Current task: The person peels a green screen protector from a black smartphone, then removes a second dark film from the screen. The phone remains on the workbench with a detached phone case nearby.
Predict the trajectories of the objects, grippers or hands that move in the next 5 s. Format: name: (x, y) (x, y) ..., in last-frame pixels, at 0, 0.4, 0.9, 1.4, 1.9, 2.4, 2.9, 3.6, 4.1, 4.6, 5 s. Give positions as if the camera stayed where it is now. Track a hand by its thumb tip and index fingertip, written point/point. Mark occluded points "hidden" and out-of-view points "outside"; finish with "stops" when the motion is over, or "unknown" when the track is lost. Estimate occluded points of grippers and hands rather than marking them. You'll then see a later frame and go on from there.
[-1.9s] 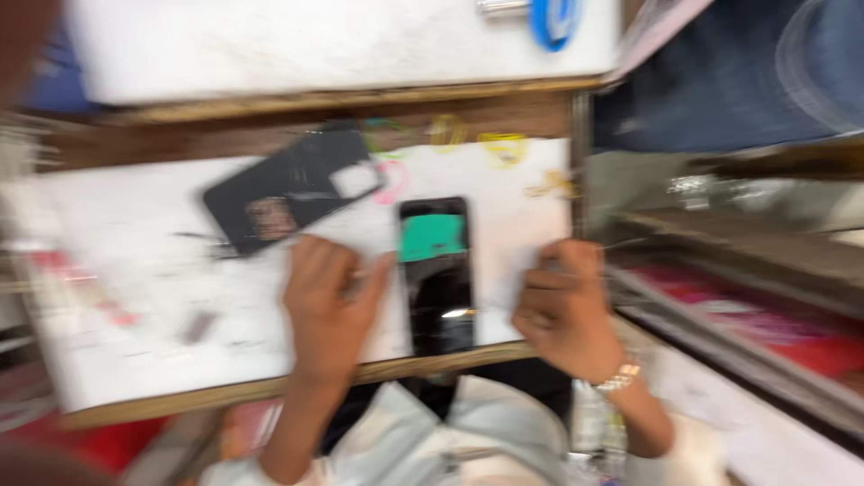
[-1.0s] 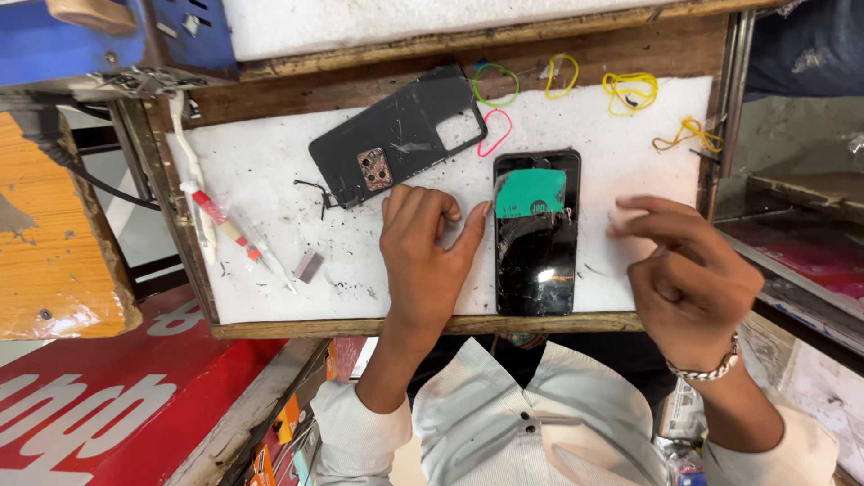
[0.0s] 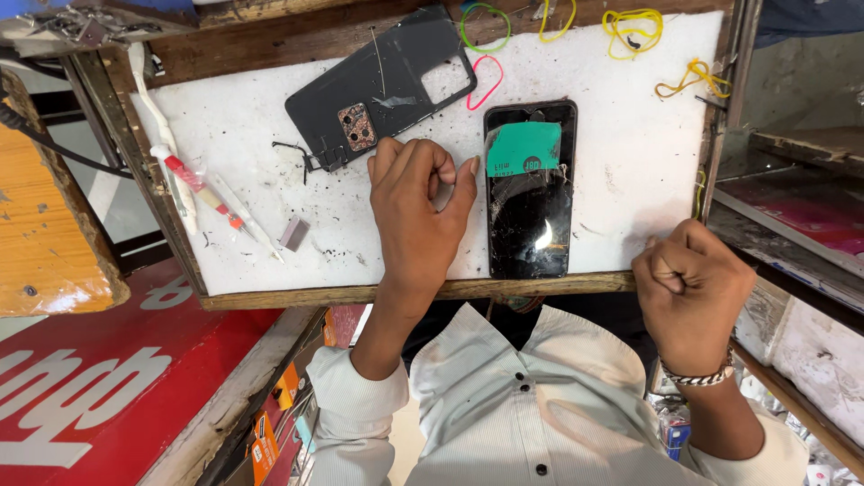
black smartphone with cracked screen: (529, 189) (529, 189) (529, 189) (529, 189) (529, 189) (529, 189) (523, 188) (516, 188) (513, 187) (510, 188) (498, 187)
left hand: (477, 163)/(447, 182) (456, 172)/(439, 188) (458, 173)/(442, 188) (462, 172)/(443, 190) (465, 174)/(443, 193) (465, 172)/(445, 193) (461, 187)/(445, 200) (464, 209)/(460, 209) (459, 210)/(443, 213) (463, 210)/(446, 216) (457, 218)/(442, 219)
right hand: (651, 248)/(685, 286) (648, 254)/(672, 286) (651, 276)/(684, 294) (627, 225)/(637, 237) (624, 227)/(584, 196) (565, 297)/(579, 203) (561, 291)/(588, 228) (557, 288)/(594, 243) (559, 284)/(620, 287) (556, 278)/(617, 296) (559, 271)/(619, 294)

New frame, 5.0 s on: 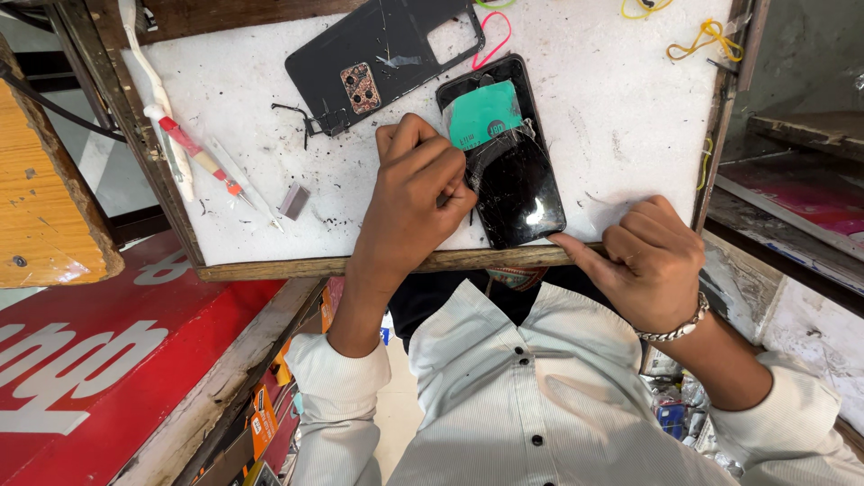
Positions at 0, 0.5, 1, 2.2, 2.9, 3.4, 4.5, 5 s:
right hand: (561, 243)/(621, 265) (622, 251)/(605, 253) (611, 184)/(611, 235) (564, 251)/(607, 191) (562, 253)/(609, 190) (564, 252)/(624, 217) (560, 248)/(601, 191) (563, 252)/(612, 213)

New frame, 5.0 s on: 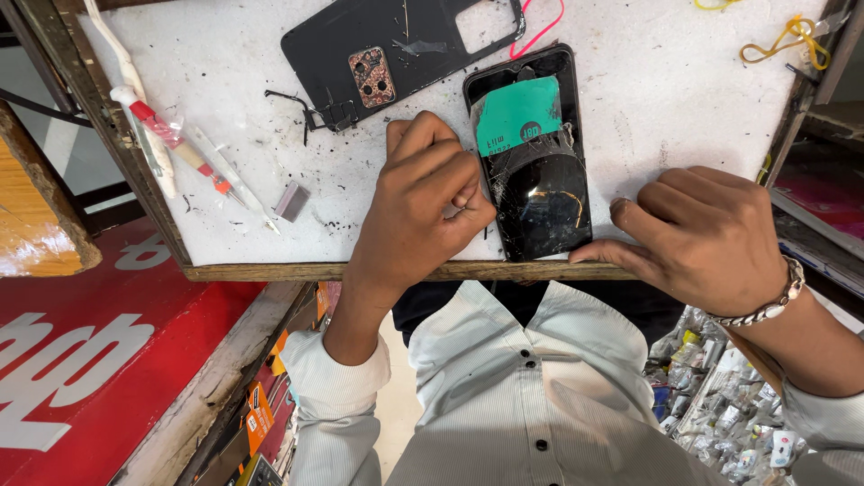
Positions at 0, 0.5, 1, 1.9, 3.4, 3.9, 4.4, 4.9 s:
black smartphone with cracked screen: (531, 154) (529, 155) (521, 154) (540, 152) (521, 128) stops
left hand: (476, 196)/(453, 199) (484, 194)/(460, 199) (469, 205)/(458, 203) (475, 212)/(469, 202) (502, 204)/(481, 226) (505, 211)/(488, 234) (508, 216)/(491, 238) (509, 228)/(486, 252)
right hand: (585, 264)/(643, 226) (582, 260)/(653, 233) (581, 258)/(631, 201) (597, 263)/(648, 244) (501, 222)/(607, 185) (505, 223)/(606, 167) (507, 219)/(604, 167) (505, 215)/(602, 168)

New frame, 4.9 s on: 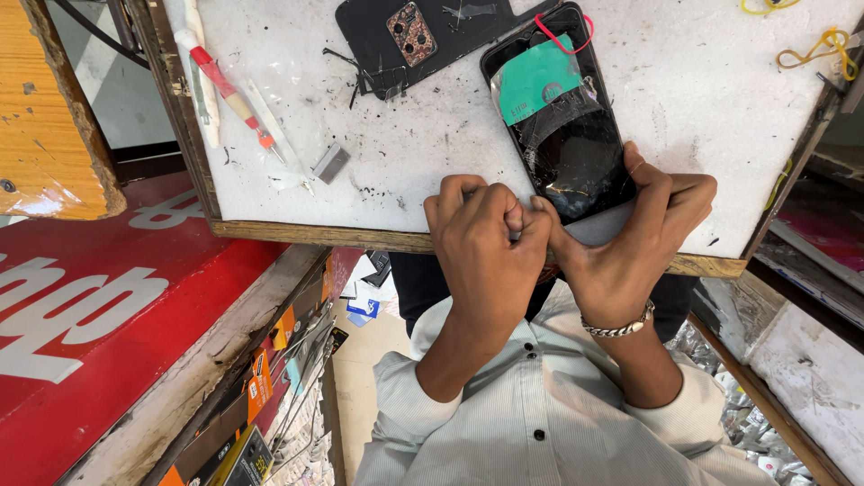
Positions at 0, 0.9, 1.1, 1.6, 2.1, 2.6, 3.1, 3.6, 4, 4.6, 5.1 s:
black smartphone with cracked screen: (560, 113) (558, 112) (562, 121) (560, 122) (560, 122) (557, 129) (604, 155) (604, 151) (610, 152) (598, 152) (601, 151)
green plastic piece: (537, 78) (537, 78) (537, 78) (537, 78) (537, 78) (452, 93) (374, 223) stops
left hand: (536, 211)/(513, 231) (397, 309)/(367, 268) (387, 308)/(356, 264) (388, 307)/(372, 292) (506, 139)/(474, 80) (425, 102)/(423, 89) (516, 201)/(543, 157) (584, 153)/(591, 116) (594, 129)/(592, 113) (508, 158)/(519, 132) (558, 162)/(578, 127)
right hand: (531, 201)/(630, 163) (554, 190)/(631, 140) (600, 180)/(628, 145) (650, 192)/(643, 175) (602, 198)/(645, 160) (548, 207)/(634, 149) (602, 229)/(683, 166) (593, 229)/(679, 168) stops

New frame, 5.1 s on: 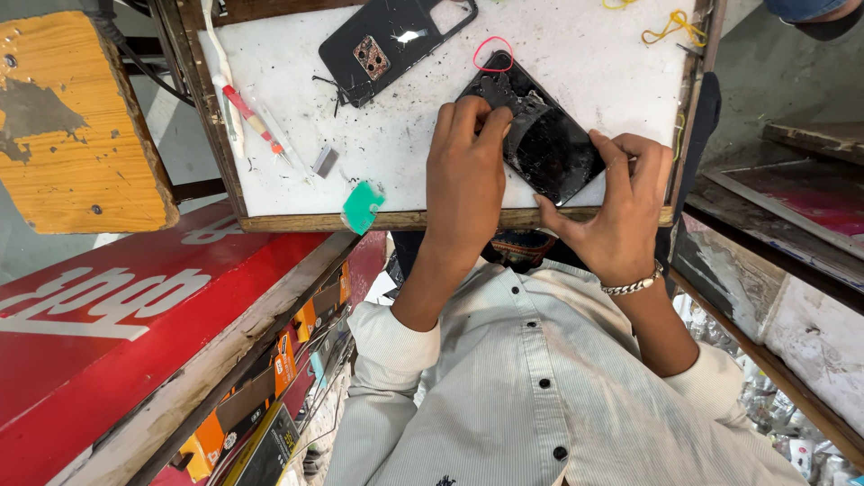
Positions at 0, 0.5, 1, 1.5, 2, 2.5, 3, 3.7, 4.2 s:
left hand: (497, 141)/(506, 111) (503, 134)/(510, 115) (522, 128)/(518, 117) (524, 110)/(522, 97) (529, 103)/(533, 93) (516, 106)/(525, 90) (532, 71)/(529, 48) (521, 57)/(538, 41) (517, 113)/(521, 96)

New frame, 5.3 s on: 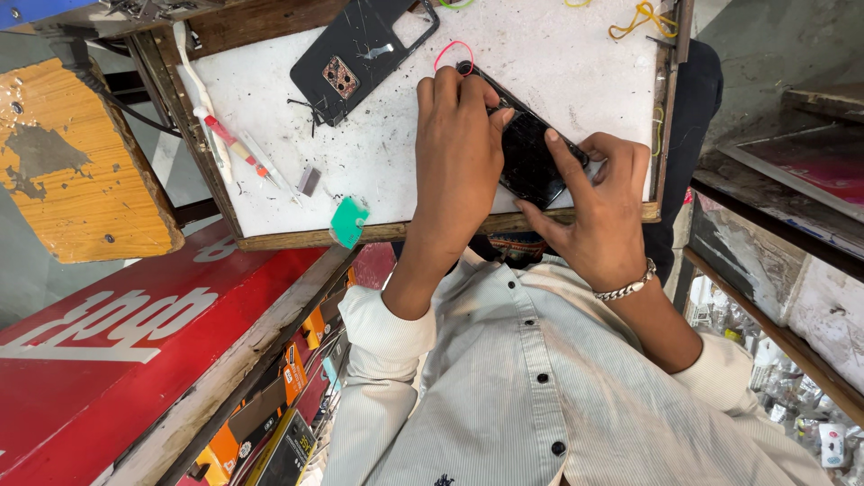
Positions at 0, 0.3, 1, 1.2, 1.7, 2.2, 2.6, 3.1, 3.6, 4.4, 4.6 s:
left hand: (506, 111)/(490, 103) (495, 105)/(487, 101) (492, 108)/(486, 103) (492, 113)/(486, 104) (501, 104)/(494, 101) (509, 109)/(494, 96) (495, 91)/(481, 69) (495, 58)/(521, 60) (482, 197)/(495, 189) (483, 141)/(478, 120) (477, 132)/(474, 121)

